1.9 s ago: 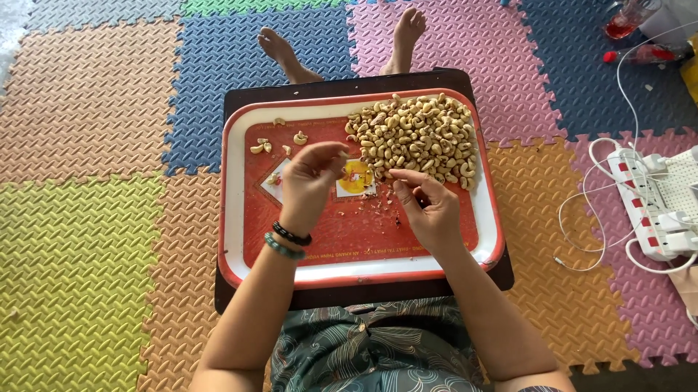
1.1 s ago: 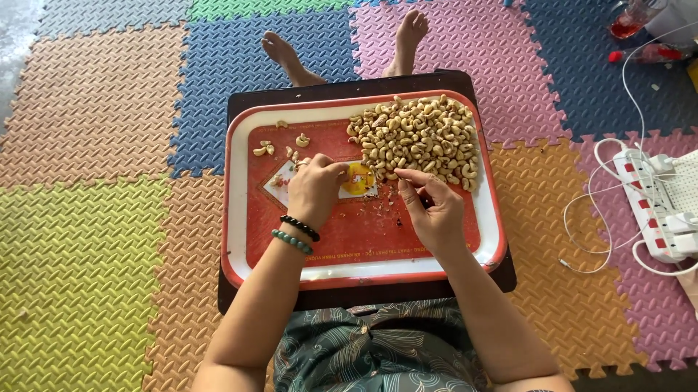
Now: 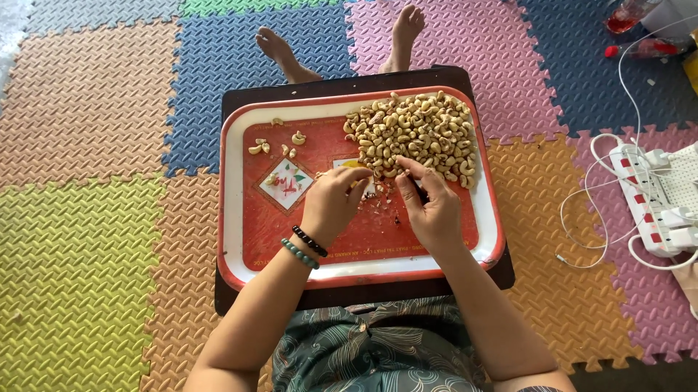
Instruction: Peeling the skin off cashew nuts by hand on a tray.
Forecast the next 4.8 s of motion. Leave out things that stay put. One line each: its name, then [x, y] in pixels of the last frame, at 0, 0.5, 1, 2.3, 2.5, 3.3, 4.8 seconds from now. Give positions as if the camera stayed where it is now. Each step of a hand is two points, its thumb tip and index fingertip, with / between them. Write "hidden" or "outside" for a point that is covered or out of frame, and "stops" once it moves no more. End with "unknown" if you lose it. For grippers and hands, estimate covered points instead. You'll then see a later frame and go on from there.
right hand: [399, 179]/[398, 161] [406, 177]/[400, 161] [387, 188]/[383, 174] [390, 188]/[383, 178] [387, 186]/[383, 171] [383, 189]/[379, 178] [383, 187]/[377, 175]

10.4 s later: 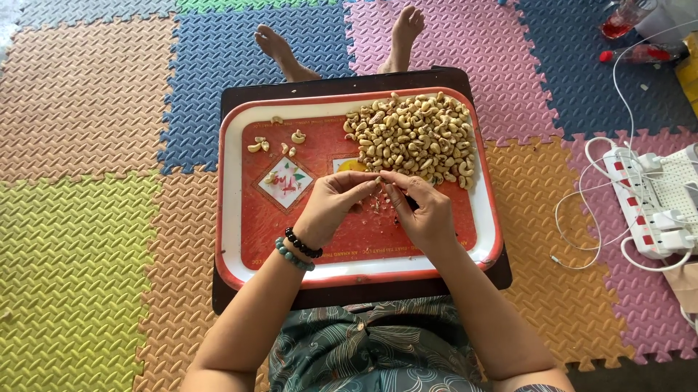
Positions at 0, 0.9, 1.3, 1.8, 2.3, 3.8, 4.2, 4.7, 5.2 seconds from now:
small pale cashew piece: [378, 179] [337, 155] [318, 145] stops
cashew nut: hidden [367, 151] [370, 155] [374, 175] [378, 177] [371, 168] [378, 175] [380, 176] [375, 173]
left hand: [374, 184]/[376, 176] [360, 157]/[365, 153] [358, 163]/[364, 149] [370, 177]/[373, 164] [371, 177]/[380, 170] [366, 176]/[369, 171] [370, 182]/[371, 176] [372, 181]/[374, 174] [374, 180]/[370, 160]
right hand: [386, 185]/[381, 175] [402, 178]/[394, 170] [393, 182]/[388, 171] [384, 187]/[381, 175] [382, 190]/[377, 180] [386, 185]/[382, 172] [385, 185]/[381, 170] [393, 183]/[386, 173] [386, 186]/[381, 170]

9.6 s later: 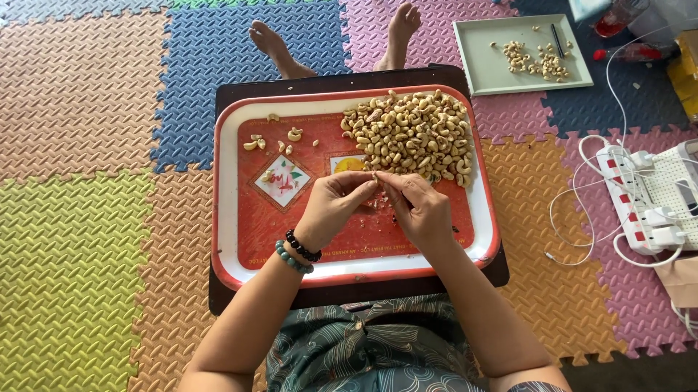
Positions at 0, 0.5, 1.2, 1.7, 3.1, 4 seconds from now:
cashew nut: [374, 176] [374, 174] [371, 178] hidden [294, 148] [294, 148]
left hand: [372, 183]/[375, 174] [368, 179]/[371, 167] [375, 186]/[373, 179] [333, 158]/[334, 153] [371, 178]/[369, 170] [374, 179]/[371, 172]
right hand: [385, 184]/[378, 174] [387, 181]/[381, 168] [384, 188]/[377, 178] [403, 175]/[394, 165] [382, 183]/[376, 174] [386, 188]/[380, 178]

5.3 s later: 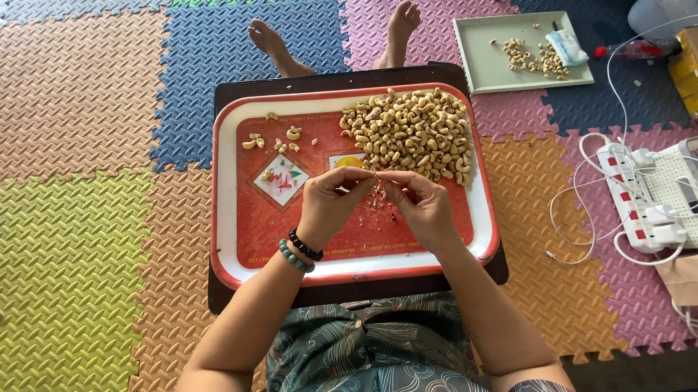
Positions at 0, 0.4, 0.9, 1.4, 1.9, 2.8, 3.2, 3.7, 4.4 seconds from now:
left hand: [373, 181]/[371, 176] [373, 180]/[375, 172] [377, 181]/[374, 170] [375, 179]/[374, 168] [377, 180]/[373, 170] [372, 182]/[366, 165] [369, 187]/[358, 165] [367, 185]/[360, 163] [342, 156]/[353, 151]
right hand: [385, 187]/[379, 177] [388, 184]/[383, 176] [383, 185]/[379, 173] [389, 183]/[384, 172] [384, 188]/[379, 176] [377, 186]/[373, 174] [382, 183]/[375, 172] [380, 188]/[374, 178] [401, 175]/[392, 163]

